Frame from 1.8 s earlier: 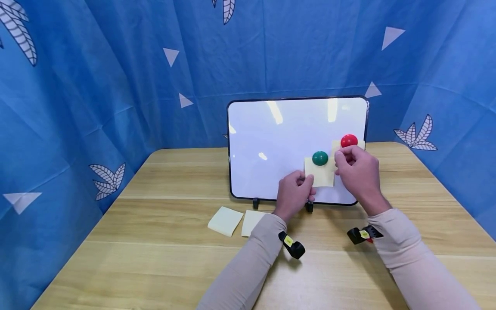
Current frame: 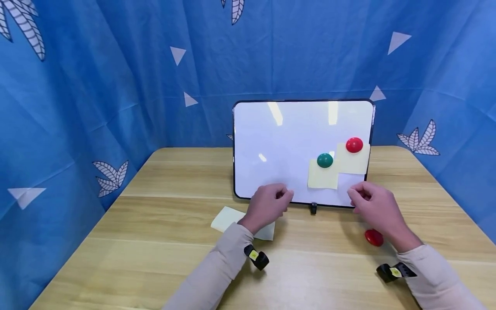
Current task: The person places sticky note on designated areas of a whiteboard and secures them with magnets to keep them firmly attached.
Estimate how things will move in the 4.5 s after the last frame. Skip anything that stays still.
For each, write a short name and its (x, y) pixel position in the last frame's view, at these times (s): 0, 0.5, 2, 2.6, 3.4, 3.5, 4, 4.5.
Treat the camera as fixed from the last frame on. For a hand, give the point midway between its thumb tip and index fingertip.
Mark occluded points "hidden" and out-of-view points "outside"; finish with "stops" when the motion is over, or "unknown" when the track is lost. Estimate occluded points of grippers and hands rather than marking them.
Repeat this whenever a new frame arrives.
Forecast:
left hand: (288, 199) (275, 202) (253, 214) (252, 215) (253, 218) stops
right hand: (347, 193) (356, 196) (369, 208) (368, 214) (366, 221) stops

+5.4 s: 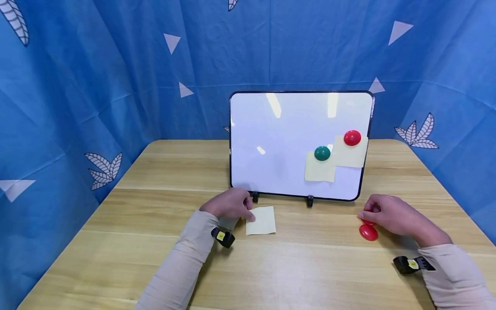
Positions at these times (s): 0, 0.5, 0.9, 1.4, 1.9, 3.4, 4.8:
pale yellow sticky note: (261, 220) (261, 222) (262, 218) (260, 218) (263, 214) (268, 195) (278, 191)
round red magnet: (370, 221) (369, 220) (369, 221) (368, 215) (366, 211) (361, 200) (325, 186)
left hand: (248, 217) (251, 215) (252, 211) (253, 206) (257, 200) (256, 185) (268, 179)
right hand: (360, 217) (360, 217) (360, 217) (359, 215) (358, 210) (357, 194) (322, 183)

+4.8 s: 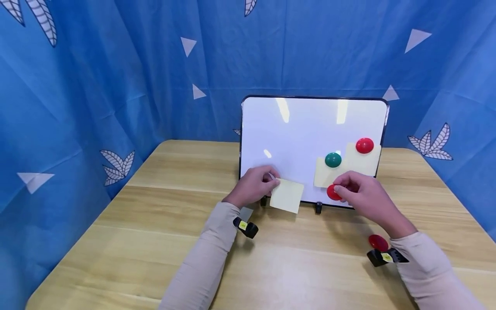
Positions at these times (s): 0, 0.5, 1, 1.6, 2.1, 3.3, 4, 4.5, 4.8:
pale yellow sticky note: (287, 195) (292, 184) (292, 181) (293, 180) (294, 178) stops
round red magnet: (336, 192) (330, 182) (327, 183) (320, 175) (315, 170) (303, 161) stops
left hand: (277, 183) (281, 172) (282, 168) (282, 167) (283, 165) (286, 163) stops
right hand: (332, 189) (326, 178) (323, 177) (320, 174) (314, 170) (302, 161) stops

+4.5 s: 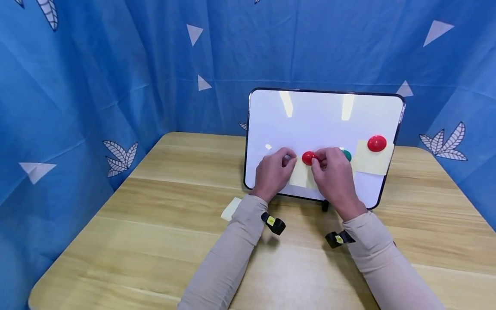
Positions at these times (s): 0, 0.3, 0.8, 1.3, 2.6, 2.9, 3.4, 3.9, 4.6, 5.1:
left hand: (293, 158) (293, 159) (295, 158) (295, 157) (291, 166) (292, 176) (288, 189) (270, 193) (256, 197) (247, 199)
right hand: (312, 158) (312, 159) (312, 160) (315, 158) (354, 173) (361, 189) (359, 210) (369, 224) (375, 235) (377, 239)

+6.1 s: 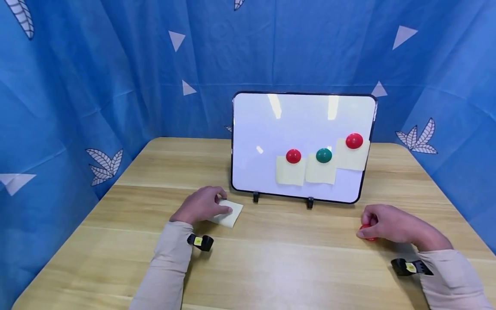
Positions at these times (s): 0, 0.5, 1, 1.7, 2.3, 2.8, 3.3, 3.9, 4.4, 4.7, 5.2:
pale yellow sticky note: (227, 213) (224, 213) (219, 215) (217, 198) (229, 196) (230, 197) (230, 193) (228, 194) (233, 194) (236, 192) (241, 191)
round red magnet: (368, 232) (366, 227) (360, 222) (360, 223) (360, 222) (358, 221) (356, 220) (356, 220) (355, 221) (354, 220) (349, 214)
left hand: (225, 206) (224, 206) (224, 207) (226, 193) (231, 186) (236, 186) (238, 182) (237, 184) (238, 182) (238, 180) (241, 174)
right hand: (360, 232) (357, 227) (352, 222) (350, 223) (350, 222) (347, 220) (344, 220) (344, 220) (344, 219) (343, 217) (340, 211)

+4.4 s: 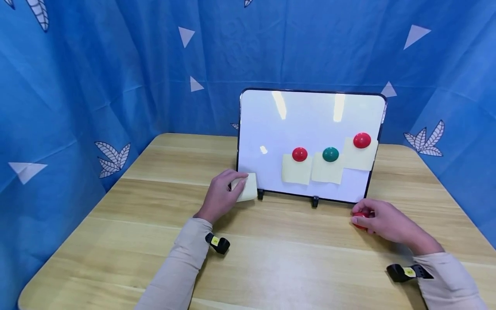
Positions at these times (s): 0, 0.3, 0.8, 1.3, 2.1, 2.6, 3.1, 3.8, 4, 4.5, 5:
pale yellow sticky note: (244, 187) (247, 185) (253, 183) (256, 177) (261, 170) (262, 164) (265, 160) (267, 157) stops
round red magnet: (360, 221) (359, 220) (354, 214) (351, 214) (331, 201) (319, 193) (310, 185) (302, 171) (295, 168) (286, 161) (280, 150)
left hand: (243, 179) (244, 177) (247, 171) (249, 167) (255, 161) (255, 156) (259, 150) (257, 144) stops
right hand: (349, 219) (348, 217) (345, 211) (344, 211) (325, 199) (313, 192) (304, 185) (299, 172) (293, 168) (283, 160) (276, 149)

